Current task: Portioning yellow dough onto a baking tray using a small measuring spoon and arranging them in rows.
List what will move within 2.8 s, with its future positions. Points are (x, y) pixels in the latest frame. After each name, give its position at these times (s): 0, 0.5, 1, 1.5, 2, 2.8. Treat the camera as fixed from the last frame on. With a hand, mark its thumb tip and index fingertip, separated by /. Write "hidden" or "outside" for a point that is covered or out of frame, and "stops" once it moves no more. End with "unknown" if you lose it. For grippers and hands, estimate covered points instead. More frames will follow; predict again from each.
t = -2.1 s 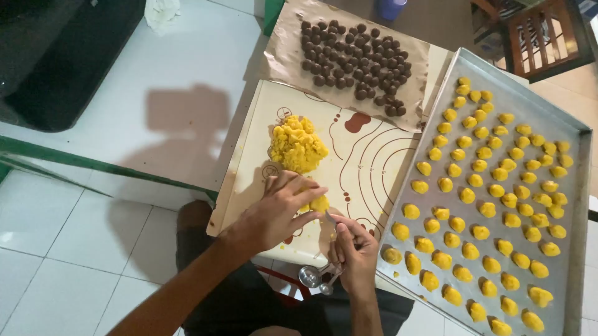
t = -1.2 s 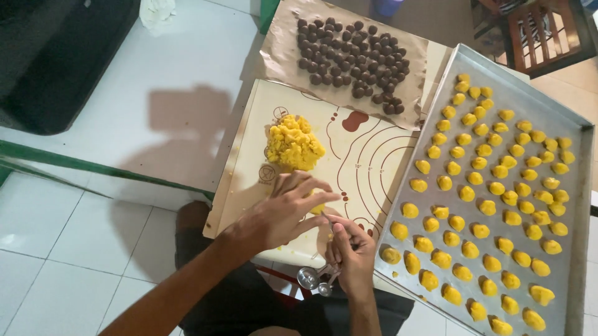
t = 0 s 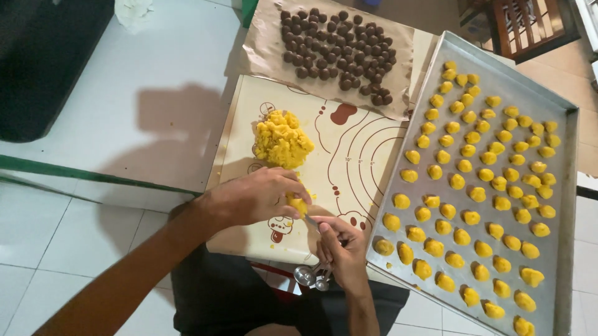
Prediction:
metal measuring spoon set: (316, 266) (319, 267) (321, 272) (361, 322) outside outside
small portion of yellow dough: (298, 206) (301, 207) (302, 210) (348, 248) (427, 280) (444, 282)
left hand: (299, 218)/(307, 208) (297, 209)/(307, 197) (303, 218)/(313, 208) (349, 258)/(363, 253) (410, 269)/(441, 268) (448, 297)/(459, 280)
right hand: (323, 225)/(309, 219) (323, 223)/(308, 217) (324, 227)/(311, 224) (370, 274)/(356, 267) (443, 305)/(426, 293) (457, 308)/(439, 294)

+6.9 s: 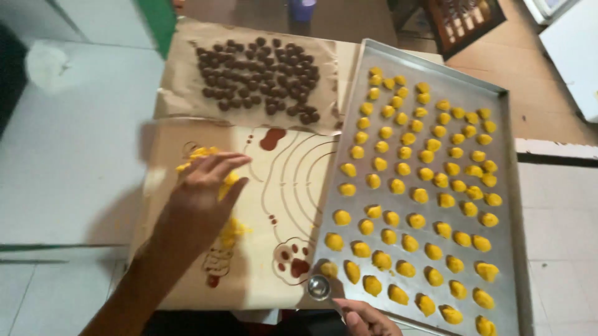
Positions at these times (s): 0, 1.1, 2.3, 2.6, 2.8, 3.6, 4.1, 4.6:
small portion of yellow dough: hidden hidden (174, 235) (211, 249) stops
left hand: (249, 184)/(252, 164) (207, 221)/(196, 191) (180, 245)/(176, 222) (204, 267)/(214, 235) (207, 277)/(225, 234) (198, 283)/(207, 241) (178, 247)/(162, 231) (189, 256)/(182, 240)

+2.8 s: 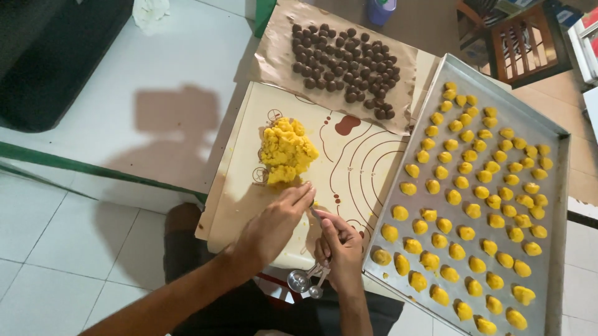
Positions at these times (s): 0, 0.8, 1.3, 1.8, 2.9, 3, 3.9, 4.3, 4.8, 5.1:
small portion of yellow dough: (307, 198) (313, 199) (312, 197) (310, 198) (314, 199) (314, 199) (314, 204) (307, 202) (297, 209) (302, 212)
left hand: (286, 222)/(316, 190) (284, 223)/(312, 188) (276, 187)/(267, 169) (290, 196)/(289, 180) (303, 221)/(309, 181) (297, 225)/(308, 185) (293, 216)/(315, 195) (310, 216)/(319, 185) (297, 223)/(305, 211) (304, 225)/(310, 213)
right hand: (325, 220)/(314, 213) (329, 222)/(317, 212) (331, 222)/(319, 211) (330, 220)/(317, 211) (331, 222)/(318, 213) (332, 222)/(318, 213) (333, 224)/(318, 216) (328, 224)/(314, 215) (321, 228)/(305, 223) (326, 230)/(311, 225)

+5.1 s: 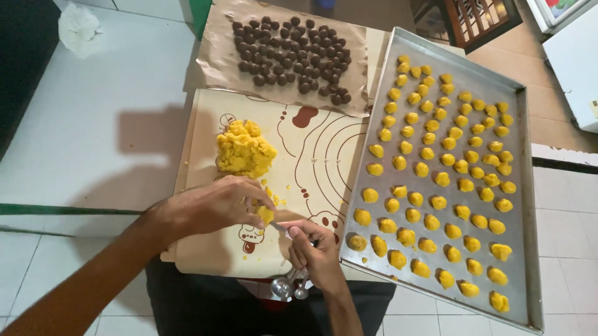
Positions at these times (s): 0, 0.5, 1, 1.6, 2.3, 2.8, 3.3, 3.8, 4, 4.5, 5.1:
small portion of yellow dough: (265, 216) (273, 225) (274, 212) (270, 214) (270, 217) (269, 215) (269, 215) (268, 217) (272, 220) stops
left hand: (267, 228)/(274, 214) (274, 235)/(286, 223) (274, 232)/(273, 195) (274, 227)/(279, 197) (276, 230)/(284, 209) (278, 230)/(283, 206) (276, 229)/(280, 200) (273, 231)/(275, 195) (272, 235)/(280, 207) (270, 236)/(269, 202) (280, 237)/(289, 212)

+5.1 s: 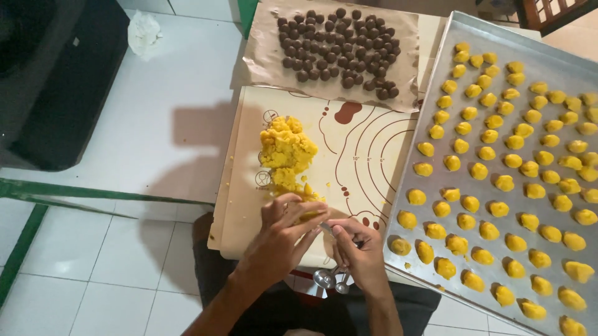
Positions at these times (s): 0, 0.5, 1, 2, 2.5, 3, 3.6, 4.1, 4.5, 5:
small portion of yellow dough: (312, 217) (308, 216) (304, 221) (309, 217) (309, 216) (309, 217) (306, 219) (343, 192) (351, 174) (345, 173)
left hand: (319, 234)/(328, 209) (307, 228)/(318, 209) (301, 234)/(311, 219) (302, 223)/(319, 211) (302, 222)/(315, 208) (306, 229)/(316, 207) (288, 226)/(309, 206) (341, 202)/(346, 181) (328, 176)/(354, 166) (276, 155)/(279, 129)

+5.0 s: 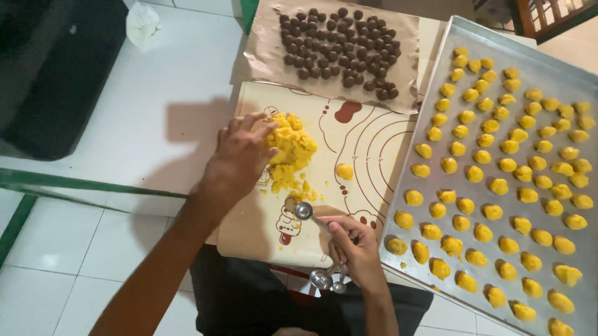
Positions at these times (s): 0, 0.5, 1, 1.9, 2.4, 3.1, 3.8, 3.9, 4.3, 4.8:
small portion of yellow dough: hidden hidden (275, 177) (292, 192) (292, 194) (312, 205) stops
left hand: (276, 152)/(279, 126) (285, 186)/(275, 161) (277, 185)/(272, 165) (283, 196)/(290, 181) (288, 199)/(291, 186) (299, 223)/(311, 193) (310, 215)/(313, 213) (308, 217)/(316, 209) (301, 214)/(302, 183) (310, 220)/(312, 187)

